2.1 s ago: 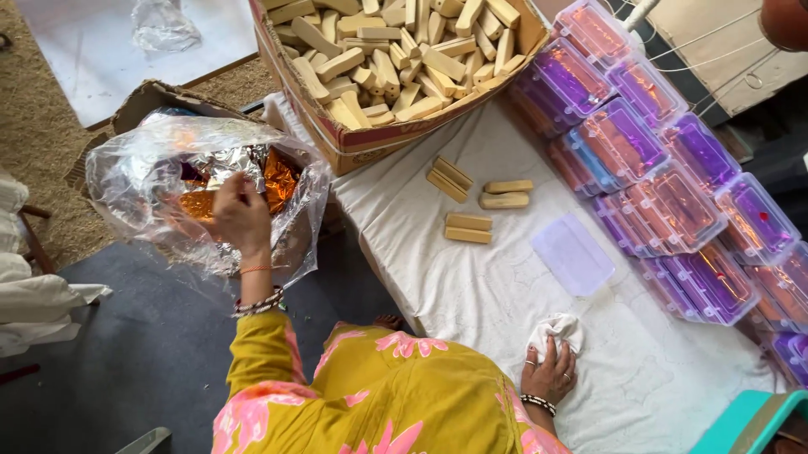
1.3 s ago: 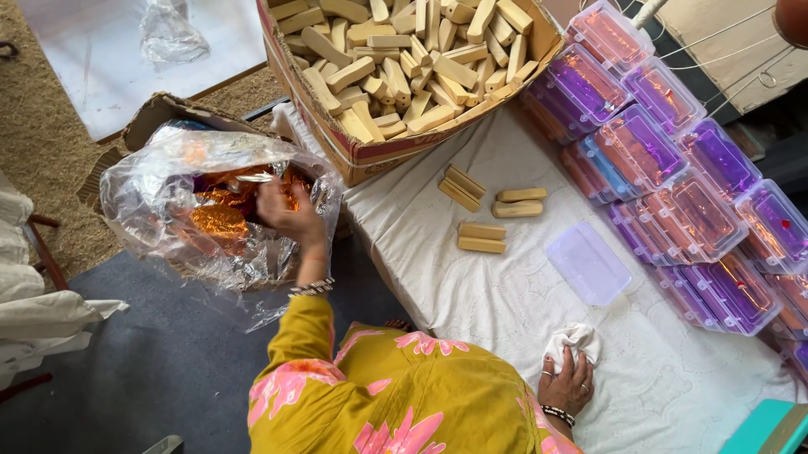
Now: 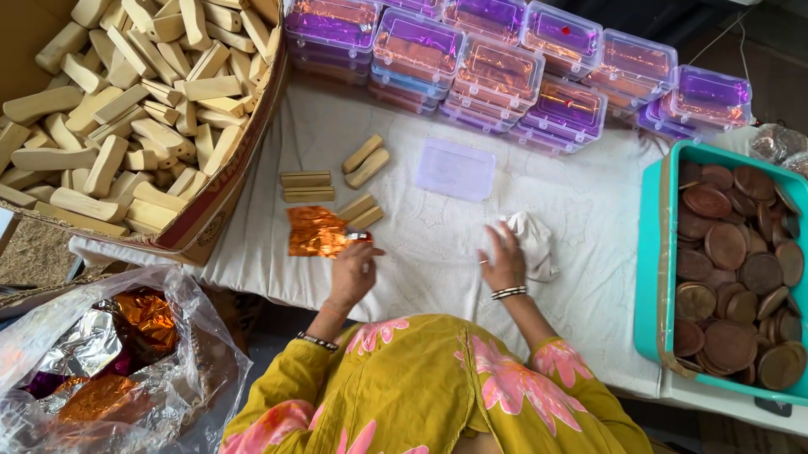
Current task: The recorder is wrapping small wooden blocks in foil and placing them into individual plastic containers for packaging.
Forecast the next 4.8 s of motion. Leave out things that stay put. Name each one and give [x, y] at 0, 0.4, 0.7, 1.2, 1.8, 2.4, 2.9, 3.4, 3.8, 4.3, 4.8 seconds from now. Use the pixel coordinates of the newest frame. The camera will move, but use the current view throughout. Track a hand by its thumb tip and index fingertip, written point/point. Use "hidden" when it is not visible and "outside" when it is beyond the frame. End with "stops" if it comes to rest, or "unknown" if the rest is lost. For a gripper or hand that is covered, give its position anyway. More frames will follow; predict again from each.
orange and silver foil sheet: [321, 232] [389, 230] [373, 234] [373, 236] [466, 216] [431, 230] [448, 237] [454, 227] [449, 215] [451, 216] [444, 231]
clear lilac plastic container: [456, 169] [456, 169] [456, 169] [517, 180] [553, 192] stops
left hand: [369, 260]/[381, 254] [407, 283]/[422, 279] [398, 275]/[410, 249] [401, 276]/[412, 256] [462, 238]/[472, 211] [409, 259]/[392, 228] [414, 269]/[395, 231] [426, 261]/[436, 243] [433, 260]/[434, 239] [450, 247]/[459, 223] [405, 224]/[404, 191]
right hand: [481, 254]/[488, 227] [454, 257]/[448, 228] [456, 210]/[454, 178] [510, 215]/[511, 187] [508, 236]/[512, 230] [483, 230]/[481, 226] [440, 263]/[447, 234] [470, 250]/[465, 222] [445, 256]/[452, 234] [448, 261]/[455, 237] [450, 265]/[454, 238]

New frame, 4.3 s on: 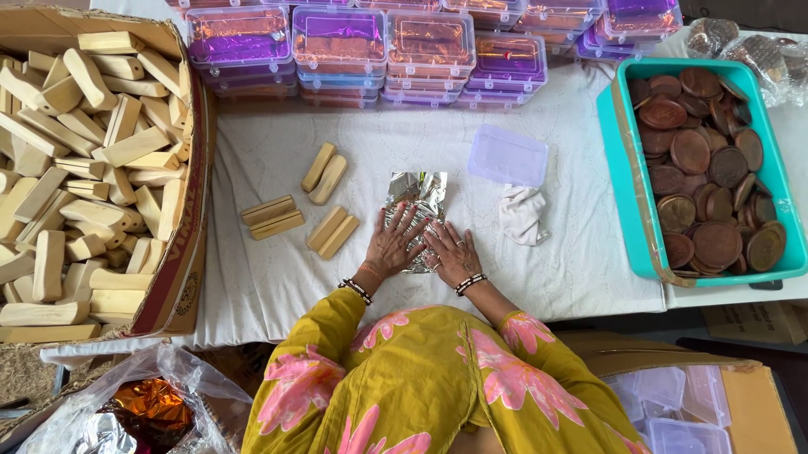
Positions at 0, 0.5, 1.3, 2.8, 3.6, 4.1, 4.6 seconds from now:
orange and silver foil sheet: [415, 214] [414, 231] [412, 237] [417, 219] [420, 213] stops
pair of small wooden blocks: [332, 232] [332, 232] [367, 227] [410, 253] [415, 243] [421, 239] [421, 241]
left hand: [425, 246]/[425, 219] [373, 239]/[360, 208] [370, 241]/[354, 218] [410, 281]/[404, 242] [401, 248]/[399, 243] [410, 259]/[414, 240] [410, 248]/[414, 228]
right hand: [428, 258]/[427, 232] [430, 262]/[426, 234] [429, 261]/[425, 235] [425, 256]/[420, 237] [429, 255]/[424, 236] [432, 249]/[429, 231] [440, 234]/[433, 230]

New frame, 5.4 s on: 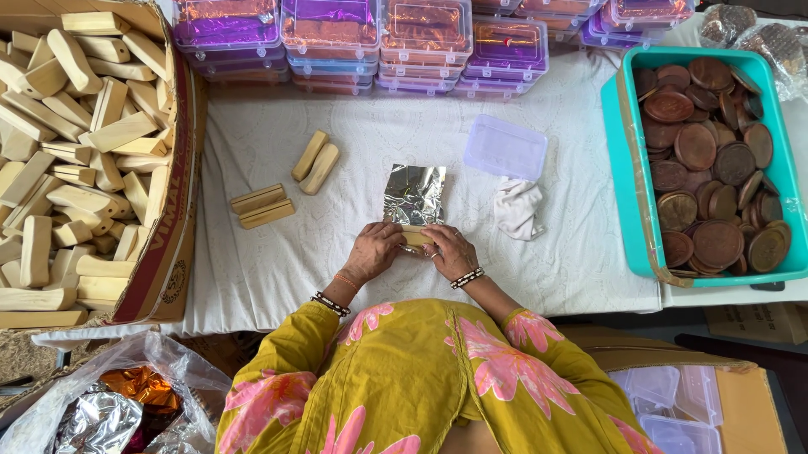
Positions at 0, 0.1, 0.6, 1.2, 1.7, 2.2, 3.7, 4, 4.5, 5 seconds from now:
orange and silver foil sheet: [414, 203] [413, 202] [414, 205] [414, 207] [412, 205] [408, 206] [410, 210] stops
left hand: [401, 249]/[402, 242] [402, 247]/[401, 241] [403, 239]/[403, 232] [403, 237]/[402, 229] [401, 234]/[400, 225] [399, 224]/[397, 211] [390, 240]/[399, 210] [394, 238]/[400, 210] [394, 243]/[392, 217] [394, 226]/[392, 211]
right hand: [428, 247]/[423, 230] [425, 247]/[423, 230] [427, 242]/[427, 232] [431, 246]/[438, 234] [449, 224]/[452, 217] [425, 236]/[416, 221] [419, 232]/[422, 211] [418, 240]/[422, 210] [418, 245]/[425, 218] [422, 226]/[425, 212]

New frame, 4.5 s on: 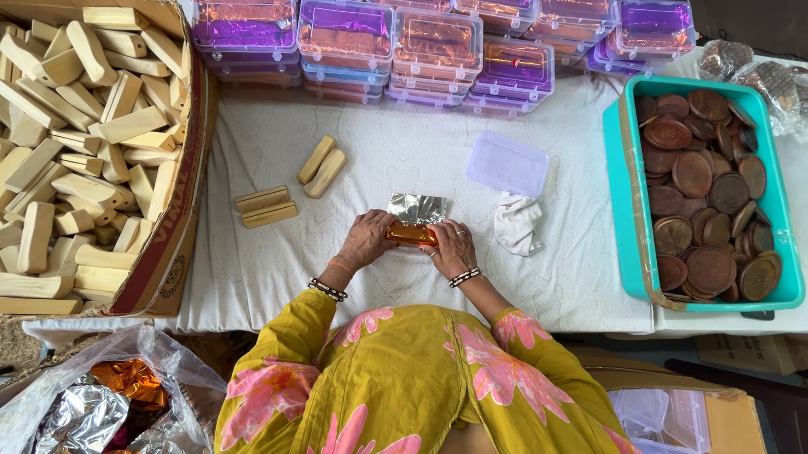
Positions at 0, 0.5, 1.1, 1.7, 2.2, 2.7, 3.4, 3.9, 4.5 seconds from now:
left hand: [397, 246]/[397, 220] [398, 230]/[397, 214] [397, 230]/[391, 218] [401, 223]/[402, 217] [396, 238]/[404, 212] [397, 243]/[396, 223] [398, 236]/[400, 218] [402, 222]/[405, 215] [403, 220]/[404, 215]
right hand: [421, 250]/[430, 224] [425, 231]/[430, 218] [426, 232]/[433, 223] [426, 227]/[428, 212] [423, 244]/[423, 218] [424, 250]/[424, 227] [430, 235]/[429, 225] [431, 223]/[430, 220] [429, 235]/[430, 221]

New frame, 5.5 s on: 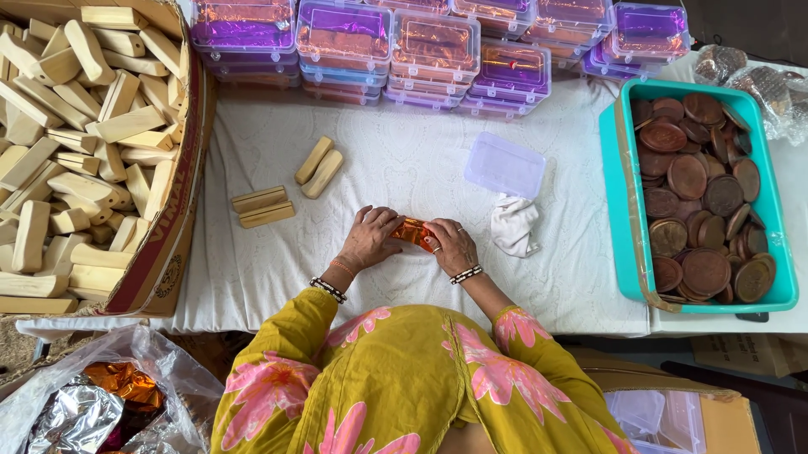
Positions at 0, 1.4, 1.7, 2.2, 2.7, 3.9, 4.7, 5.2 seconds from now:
orange and silver foil sheet: [412, 232] [420, 235] [420, 237] [417, 240] [419, 239] [422, 262] [445, 207] [434, 216]
clear lilac plastic container: [505, 165] [505, 165] [505, 165] [505, 168] [469, 165] [432, 204] stops
crumpled white cloth: [514, 224] [514, 224] [552, 212] [585, 242] stops
left hand: [399, 250]/[403, 219] [399, 239]/[402, 224] [397, 242]/[402, 227] [396, 245]/[399, 230] [398, 245]/[401, 230] [399, 270]/[405, 255] [427, 212]/[430, 196] [420, 214]/[419, 210]
right hand: [427, 238]/[426, 223] [453, 237]/[452, 220] [534, 242]/[532, 226] [520, 186]/[538, 183] [488, 189]/[498, 193] [463, 225]/[460, 233] [472, 189]/[472, 182] [473, 192]/[472, 185]

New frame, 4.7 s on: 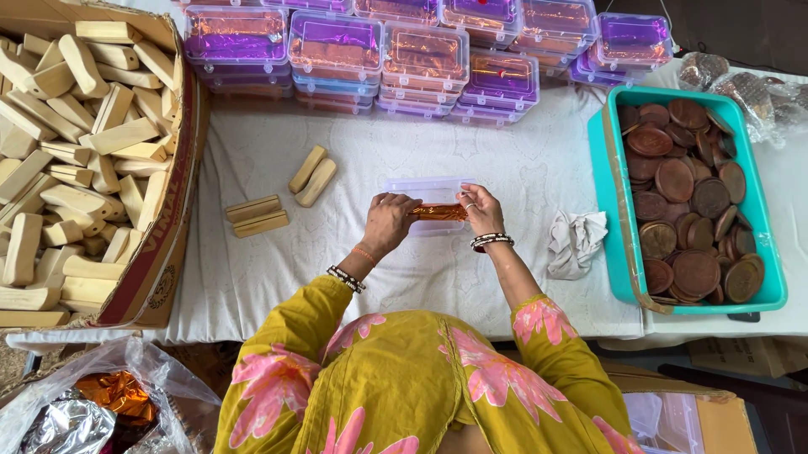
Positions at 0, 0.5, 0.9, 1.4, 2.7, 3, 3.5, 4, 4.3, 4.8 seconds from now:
orange and silver foil sheet: [436, 212] [425, 221] [424, 225] [416, 228] [419, 231] [415, 228] [408, 228] [440, 205] [470, 198] [474, 201]
clear lilac plastic container: [427, 203] [427, 206] [424, 210] [423, 211] [423, 214] [421, 215] [418, 216] [450, 192] [484, 185] [481, 193]
left hand: [418, 217]/[420, 202] [412, 220]/[411, 216] [406, 224]/[410, 211] [407, 228]/[404, 222] [400, 235]/[398, 221] [374, 247]/[374, 240] [356, 253]/[354, 241] [357, 256]/[355, 244] [357, 258]/[354, 246] [334, 232]/[332, 218]
right hand: [462, 194]/[461, 186] [463, 197]/[462, 190] [453, 218]/[453, 209] [431, 234]/[427, 226] [439, 239]/[438, 226] [461, 250]/[459, 239] [417, 248]/[417, 221] [446, 219]/[445, 196] [477, 210]/[480, 187] [432, 259]/[433, 235]

